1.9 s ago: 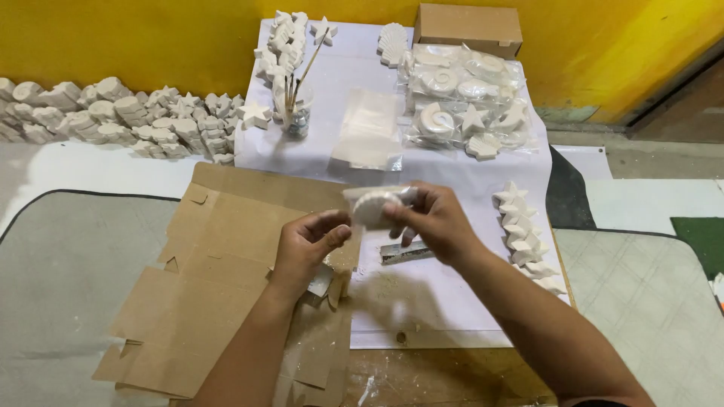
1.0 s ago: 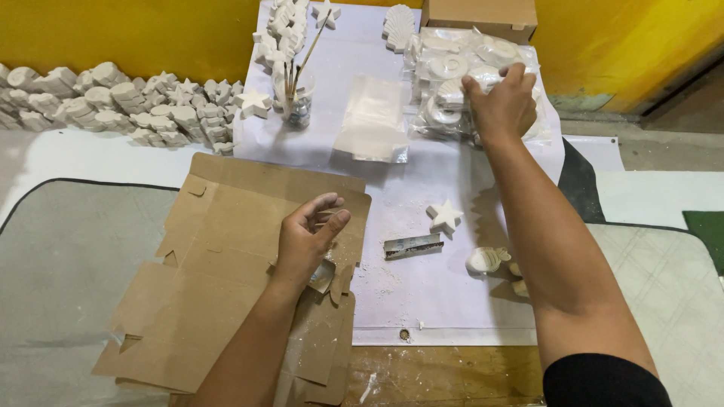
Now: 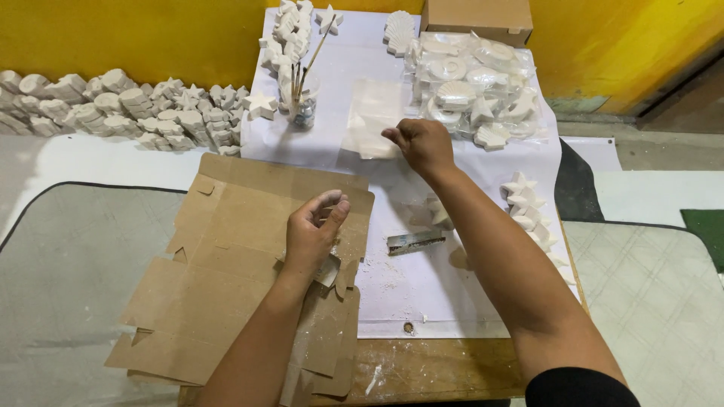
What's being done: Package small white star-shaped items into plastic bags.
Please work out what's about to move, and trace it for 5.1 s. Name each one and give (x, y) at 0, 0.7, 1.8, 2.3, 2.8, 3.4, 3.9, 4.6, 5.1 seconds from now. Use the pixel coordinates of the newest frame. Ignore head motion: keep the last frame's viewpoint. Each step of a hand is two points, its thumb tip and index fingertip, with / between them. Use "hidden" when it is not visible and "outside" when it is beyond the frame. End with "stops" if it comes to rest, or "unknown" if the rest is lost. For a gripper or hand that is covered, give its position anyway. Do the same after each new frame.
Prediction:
clear plastic bag: (374, 133) (379, 239) (377, 267) (368, 267) (381, 261) (382, 252) (381, 253) (375, 248) (378, 246)
white plaster fish-shaped piece: (489, 251) (489, 251) (489, 251) (489, 251) (489, 251) (467, 240) (439, 166) (410, 180) (404, 192)
left hand: (351, 206)/(341, 195) (370, 231)/(371, 234) (376, 263)/(387, 276) (381, 255)/(382, 250) (382, 244)/(378, 248) (389, 242)/(382, 246) (387, 239)/(379, 245) stops
right hand: (388, 129)/(399, 142) (380, 211)/(385, 222) (397, 210)/(399, 220) (373, 232)/(387, 245) (483, 202)/(486, 196) (464, 255)/(474, 230) (438, 169)/(429, 153) (406, 188)/(417, 158) (401, 197)/(408, 164)

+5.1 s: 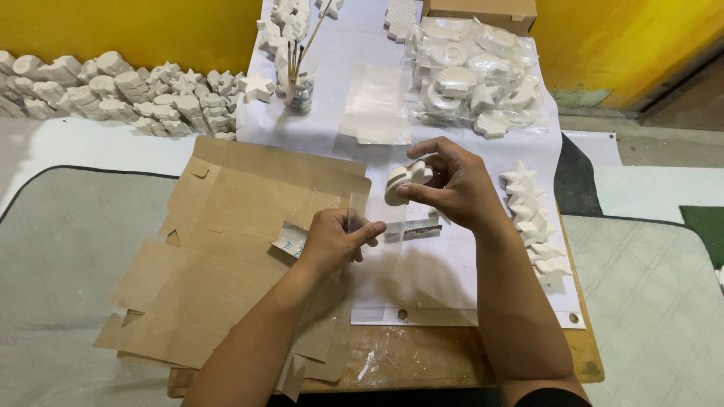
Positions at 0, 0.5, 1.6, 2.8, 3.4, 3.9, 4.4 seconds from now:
white plaster fish-shaped piece: (405, 183) (398, 192) (411, 187) (391, 200) (382, 203) (378, 203) (364, 195)
left hand: (385, 227)/(373, 237) (392, 232)/(376, 242) (392, 235)/(375, 238) (386, 212)/(389, 224) (364, 193)/(389, 205) (383, 211)/(383, 201) (374, 203)/(368, 186)
right hand: (402, 189)/(409, 155) (395, 189)/(397, 161) (403, 165)/(407, 158) (384, 182)/(390, 172) (382, 182)/(389, 180) (383, 173)/(382, 181) (395, 196)/(390, 179)

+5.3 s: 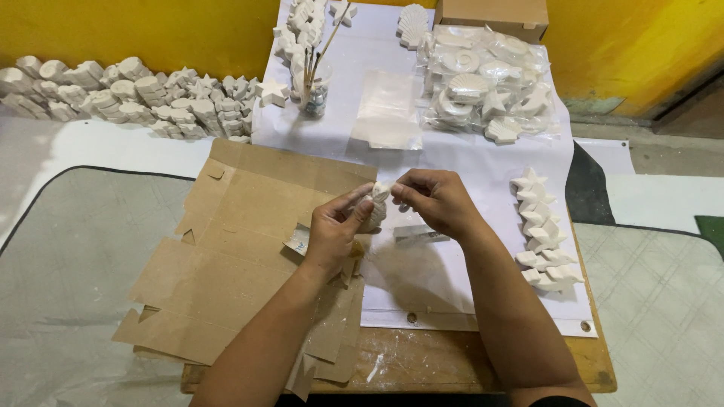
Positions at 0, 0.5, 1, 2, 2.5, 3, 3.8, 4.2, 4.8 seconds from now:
clear plastic bag: (379, 232) (375, 234) (375, 219) (387, 231) (391, 230) (393, 224) (393, 223) (386, 212) (389, 215)
white plaster fish-shaped piece: (377, 206) (375, 212) (377, 196) (392, 215) (398, 225) (396, 224) (398, 222) (384, 211) (398, 229)
left hand: (373, 202)/(371, 183) (374, 200)/(376, 195) (378, 205)/(382, 202) (399, 229)/(396, 220) (404, 247)/(410, 240) (402, 237)/(401, 233) (398, 237)/(401, 232) (383, 215)/(388, 218) (395, 226)/(402, 235)
right hand: (394, 186)/(392, 194) (376, 212)/(375, 192) (392, 187)/(393, 181) (387, 195)/(387, 193) (394, 197)/(394, 196) (393, 208)/(404, 196) (402, 204)/(405, 198) (416, 195)/(427, 213) (399, 203)/(407, 208)

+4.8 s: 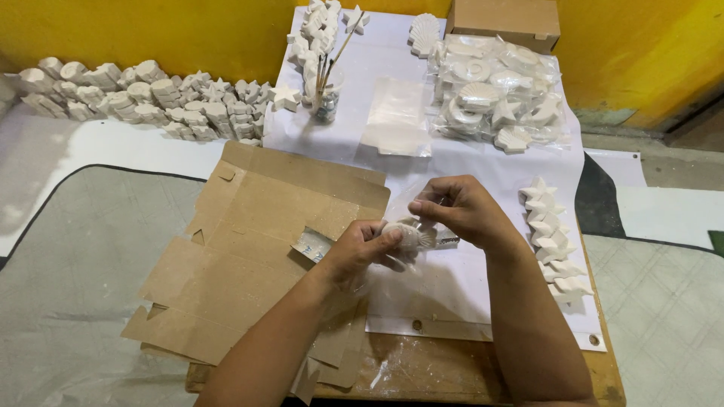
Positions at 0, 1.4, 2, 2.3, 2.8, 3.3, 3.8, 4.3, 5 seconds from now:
clear plastic bag: (398, 220) (382, 204) (382, 202) (385, 216) (412, 192) (389, 152) (408, 146) (404, 151) (382, 175)
white plaster fish-shaped piece: (407, 235) (383, 205) (381, 228) (383, 239) (410, 230) (379, 199) (389, 189) (389, 188) (374, 215)
left hand: (405, 232)/(411, 241) (380, 202)/(385, 204) (385, 199)/(389, 222) (374, 205)/(383, 214) (402, 226)/(404, 218) (368, 197)/(356, 177) (362, 192)/(366, 188) (378, 199)/(376, 206) (372, 195)/(381, 205)
right hand: (408, 209)/(416, 214) (405, 183)/(404, 185) (383, 210)/(390, 202) (390, 201)/(391, 209) (435, 170)/(430, 175) (388, 214)/(392, 194) (392, 187)/(398, 184) (404, 176)/(403, 187) (385, 200)/(390, 196)

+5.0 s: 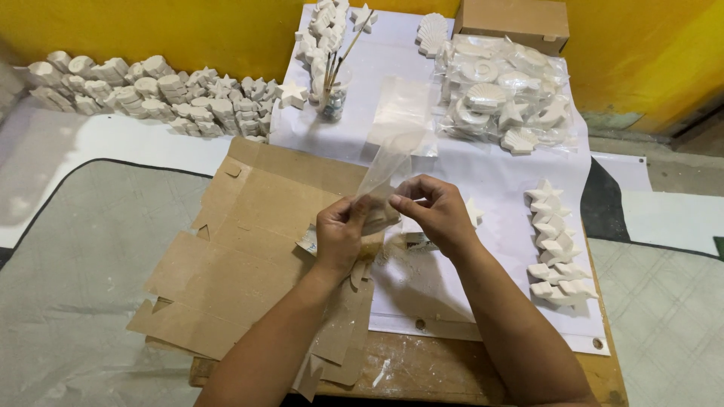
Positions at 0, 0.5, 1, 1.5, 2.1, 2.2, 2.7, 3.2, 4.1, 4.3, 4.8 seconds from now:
clear plastic bag: (388, 175) (376, 194) (382, 203) (386, 205) (382, 200) (382, 200) (372, 204) (369, 191) (370, 205) (371, 207) (374, 212)
white plaster fish-shaped piece: (379, 215) (375, 221) (371, 240) (375, 231) (374, 223) (372, 226) (369, 231) (373, 222) (370, 230) (369, 227) (374, 225)
left hand: (377, 195)/(386, 205) (355, 189)/(367, 192) (362, 198)/(375, 203) (363, 198)/(369, 203) (358, 191)/(367, 187) (356, 192)/(366, 188) (357, 190)/(364, 187) (372, 191)/(361, 179) (371, 206)/(360, 181) (370, 208)/(359, 182) (370, 216)/(362, 192)
right hand: (390, 200)/(395, 196) (383, 210)/(393, 209) (401, 196)/(407, 171) (422, 185)/(427, 159) (397, 198)/(416, 148) (395, 200)/(401, 183) (393, 187)/(392, 192) (394, 189)/(389, 175) (387, 208)/(392, 181) (387, 209)/(393, 183) (394, 206)/(396, 193)

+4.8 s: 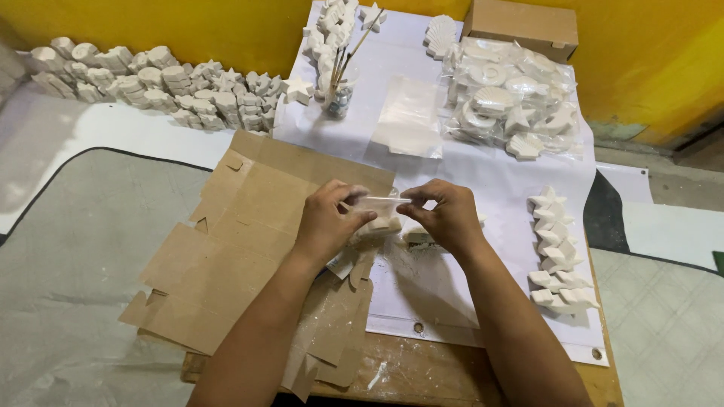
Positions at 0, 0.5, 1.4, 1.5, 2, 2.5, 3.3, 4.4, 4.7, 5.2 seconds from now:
clear plastic bag: (379, 211) (379, 212) (384, 208) (384, 210) (382, 207) (384, 222) (388, 224) (378, 225) (374, 218) (383, 214)
left hand: (375, 215)/(368, 192) (372, 202)/(368, 188) (376, 199)/(376, 196) (376, 198)/(374, 194) (372, 195)/(372, 198) (361, 207)/(350, 182) (381, 218)/(380, 215) (380, 204)/(370, 191) (375, 193)/(361, 177) (378, 195)/(373, 199)
right hand: (400, 207)/(402, 194) (401, 206)/(401, 197) (391, 220)/(397, 180) (389, 215)/(392, 180) (398, 194)/(394, 197) (404, 201)/(402, 187) (387, 223)/(387, 199) (389, 215)/(389, 215) (383, 199)/(380, 210) (395, 191)/(388, 199)

